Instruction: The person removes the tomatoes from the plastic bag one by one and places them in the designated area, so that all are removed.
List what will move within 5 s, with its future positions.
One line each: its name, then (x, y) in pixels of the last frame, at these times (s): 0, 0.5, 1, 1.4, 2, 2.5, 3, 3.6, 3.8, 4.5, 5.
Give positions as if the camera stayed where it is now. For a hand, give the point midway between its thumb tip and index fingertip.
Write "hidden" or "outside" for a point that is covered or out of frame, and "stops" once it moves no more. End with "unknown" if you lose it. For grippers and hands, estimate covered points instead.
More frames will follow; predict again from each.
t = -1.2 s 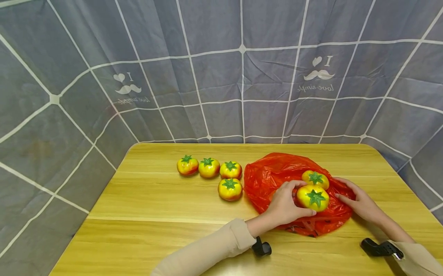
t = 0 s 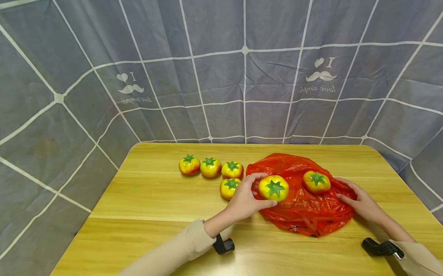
yellow-red tomato with green stem: (274, 189) (249, 187) (229, 190) (213, 193) (203, 192) (202, 194) (204, 191) (207, 188) stops
left hand: (270, 189) (246, 187) (226, 190) (210, 194) (199, 193) (199, 194) (201, 191) (202, 188) stops

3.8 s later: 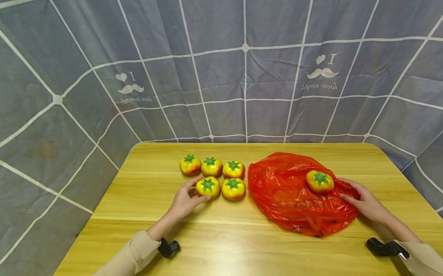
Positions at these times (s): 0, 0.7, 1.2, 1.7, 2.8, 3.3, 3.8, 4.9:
left hand: (203, 187) (202, 186) (201, 186) (198, 186) (216, 187) (234, 184) (253, 179) (295, 177)

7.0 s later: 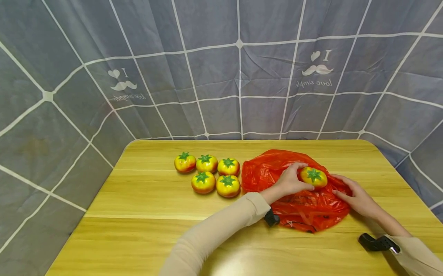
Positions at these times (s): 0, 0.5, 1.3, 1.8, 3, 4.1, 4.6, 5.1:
yellow-red tomato with green stem: (314, 178) (314, 179) (317, 186) (317, 187) (318, 186) (315, 181) (307, 186) (294, 185)
left hand: (310, 176) (310, 178) (310, 186) (312, 186) (316, 187) (311, 183) (304, 187) (291, 188)

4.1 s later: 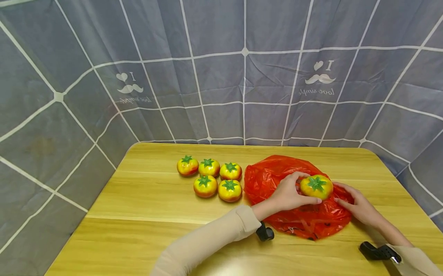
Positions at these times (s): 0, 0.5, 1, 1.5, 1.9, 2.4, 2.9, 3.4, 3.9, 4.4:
yellow-red tomato with green stem: (316, 187) (309, 191) (296, 191) (276, 197) (257, 202) (234, 200) (207, 199) (185, 196) (177, 187) (178, 188)
left hand: (313, 189) (306, 192) (293, 193) (273, 197) (254, 202) (231, 201) (205, 200) (182, 198) (172, 189) (175, 189)

